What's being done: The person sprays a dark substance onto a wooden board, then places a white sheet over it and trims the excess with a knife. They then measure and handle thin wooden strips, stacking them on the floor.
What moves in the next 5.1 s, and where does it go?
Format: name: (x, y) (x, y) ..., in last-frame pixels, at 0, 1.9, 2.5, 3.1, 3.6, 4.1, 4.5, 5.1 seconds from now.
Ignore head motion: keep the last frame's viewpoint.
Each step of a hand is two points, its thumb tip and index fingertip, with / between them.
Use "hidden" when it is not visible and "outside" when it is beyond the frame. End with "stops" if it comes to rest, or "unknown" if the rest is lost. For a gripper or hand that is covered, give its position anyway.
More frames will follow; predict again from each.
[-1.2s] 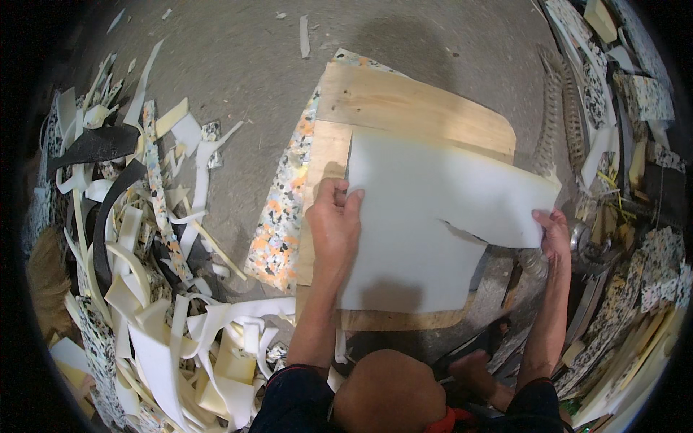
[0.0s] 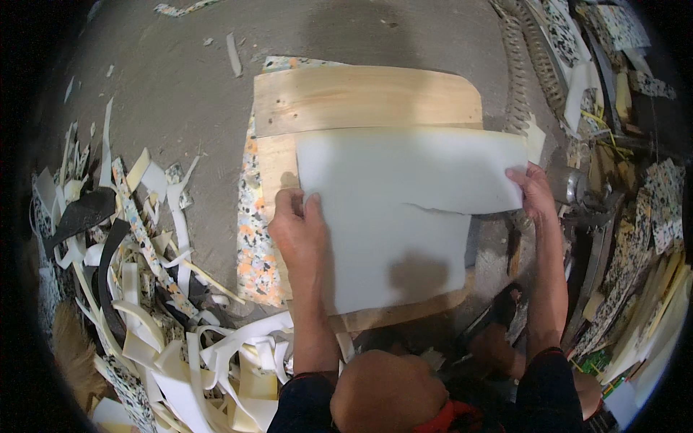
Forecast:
left hand: (312, 197)/(302, 196) (312, 201)/(301, 200) (319, 196)/(310, 197) (318, 240)/(312, 243) (318, 251)/(317, 251) (321, 267)/(312, 265) (336, 298)/(330, 298) (329, 291)/(324, 291)
right hand: (508, 171)/(505, 162) (425, 178)/(444, 135) (338, 202)/(327, 150) (327, 197)/(314, 155) (324, 219)/(310, 178) (335, 246)/(325, 205) (339, 259)/(323, 223) (347, 276)/(320, 255)

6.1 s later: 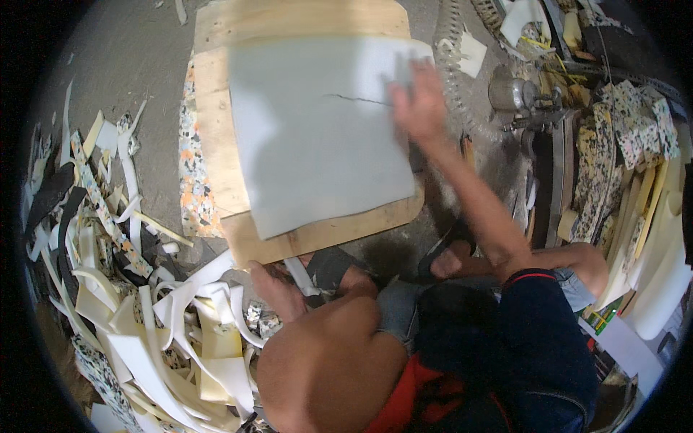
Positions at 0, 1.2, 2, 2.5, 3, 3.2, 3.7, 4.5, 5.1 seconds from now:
large white foam sheet: (319, 124) (260, 97) (265, 101) (264, 95) (259, 98) (261, 95) (269, 101) stops
plywood board with gray pad: (311, 117) (258, 96) stops
left hand: (246, 262)/(256, 248) (315, 122)/(287, 91) (319, 118)/(319, 85) (321, 120)/(334, 92) (320, 118)/(319, 84) (312, 105)/(304, 69) (301, 93)/(292, 58) (228, 122)/(194, 109) (171, 180)/(170, 182)
right hand: (387, 93)/(407, 66) (392, 109)/(384, 115) (387, 119)/(383, 124) (392, 112)/(388, 117) (382, 119)/(381, 125) (382, 118)/(382, 126) (315, 77)/(335, 34) (268, 120)/(262, 80) (463, 169)/(474, 155)

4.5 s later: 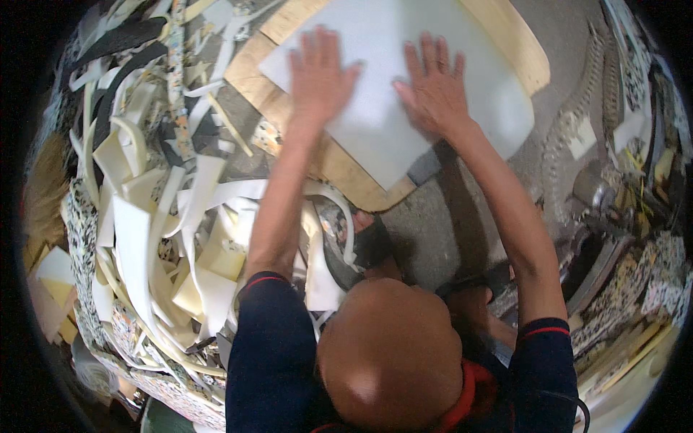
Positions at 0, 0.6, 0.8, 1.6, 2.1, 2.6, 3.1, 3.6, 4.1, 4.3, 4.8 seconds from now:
large white foam sheet: (392, 76) (388, 66) (401, 68) (401, 73) (408, 74) (410, 76) (406, 76) stops
plywood board with gray pad: (384, 70) (388, 60) (394, 64) (393, 72) (400, 73) stops
long knife with wooden handle: (540, 206) (539, 206) (533, 204) (442, 149) (342, 98) (341, 98) (345, 106) (363, 124) (382, 147) (392, 158) (404, 167)
left hand: (358, 65)/(331, 32) (268, 83)/(262, 85) (276, 82)/(273, 85) (286, 57)/(266, 63) (291, 53)/(267, 58) (289, 53)/(268, 58) (277, 54)/(272, 59) (275, 72)/(277, 78) (315, 120)/(317, 126) (345, 139)/(341, 141) (367, 152)/(359, 152)
right hand: (398, 86)/(411, 48) (522, 228)/(536, 222) (518, 226)/(529, 219) (453, 220)/(464, 210) (391, 159)/(400, 152) (389, 154)/(398, 147) (391, 158)/(402, 153) (406, 177)/(415, 169) (420, 198)/(430, 191) (426, 207)/(434, 198) (435, 216)/(443, 205)

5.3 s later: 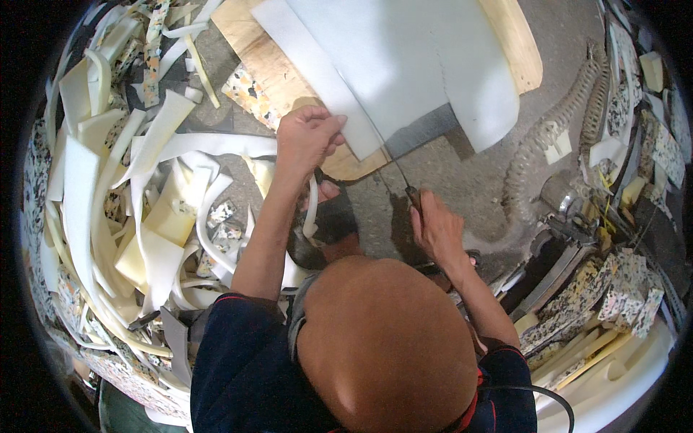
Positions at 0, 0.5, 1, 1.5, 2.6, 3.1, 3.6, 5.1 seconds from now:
long knife with wooden handle: (390, 155) (402, 178) (418, 208) (473, 213) hidden hidden hidden (512, 206)
long white foam strip: (317, 78) (317, 79) (317, 76) (251, 81) (302, 89) (305, 84) (280, 98) (242, 71)
left hand: (344, 117)/(335, 119) (346, 119)/(340, 122) (344, 109)/(340, 115) (228, 107)/(239, 100) (243, 42)/(227, 32) (277, 10)/(267, 17) (206, 57)/(209, 57) (291, 146)/(292, 146)
right hand: (415, 211)/(423, 198) (422, 229)/(429, 217) (439, 259)/(445, 246) (491, 255)/(497, 247) (308, 36)/outside (306, 37)/outside (299, 51)/(298, 6) (415, 104)/(459, 78)

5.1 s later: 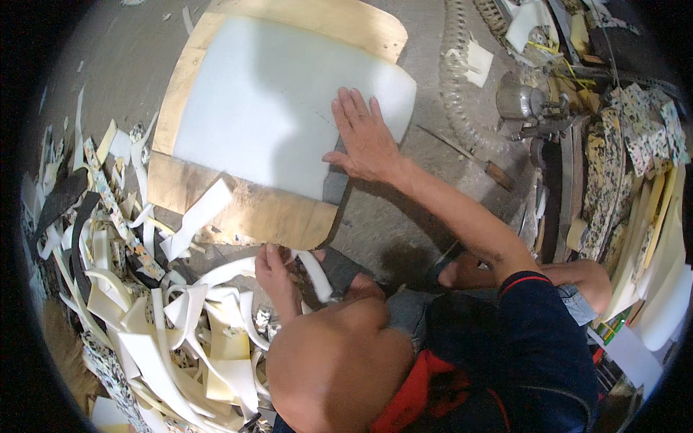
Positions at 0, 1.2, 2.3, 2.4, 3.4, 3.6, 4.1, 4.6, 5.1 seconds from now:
large white foam sheet: (284, 106) (213, 125) (225, 137) stops
plywood board with gray pad: (276, 113) (218, 116) (231, 127) stops
long knife with wooden handle: (471, 157) (459, 148) (398, 121) (396, 121) (359, 117) (353, 123) (353, 123) (363, 116) (344, 128)
left hand: (269, 244)/(273, 241) (156, 257)/(160, 255) (315, 187)/(325, 181) (315, 186)/(325, 180) (321, 181)/(324, 176) stops
right hand: (326, 146)/(342, 96) (490, 178)/(491, 159) (454, 119)/(447, 102) (452, 118)/(446, 101) (396, 106)/(392, 97) (389, 109)/(386, 100) (390, 108)/(388, 100) (405, 102)/(400, 95) (384, 111)/(380, 103)

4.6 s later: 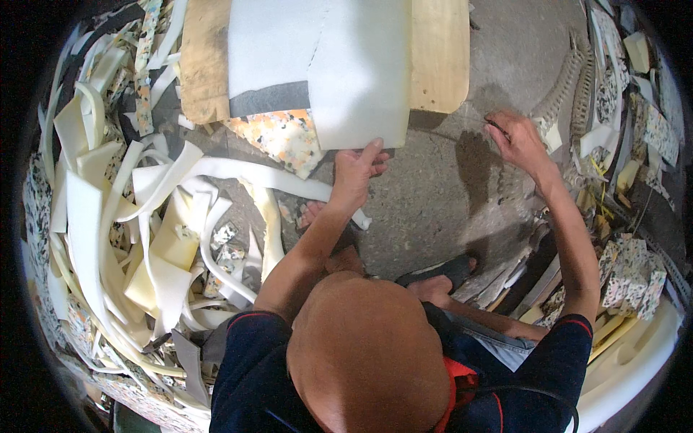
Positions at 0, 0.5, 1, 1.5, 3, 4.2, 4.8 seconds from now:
long knife with wooden handle: (455, 115) (436, 113) (413, 109) (387, 110) (475, 166) stops
small white foam rectangle: hidden hidden (364, 127) (364, 128) (285, 113) (287, 157) (284, 124)
left hand: (377, 140)/(379, 138) (379, 139)/(380, 138) (381, 140)/(381, 138) (382, 143)/(382, 141) (251, 122)/(258, 121) (286, 164)/(268, 138) (250, 128)/(254, 119)
right hand: (489, 128)/(488, 120) (470, 123)/(469, 115) (452, 121)/(453, 114) (424, 119)/(430, 114) (321, 115)/(323, 116) (289, 153)/(296, 149) (312, 123)/(321, 121)

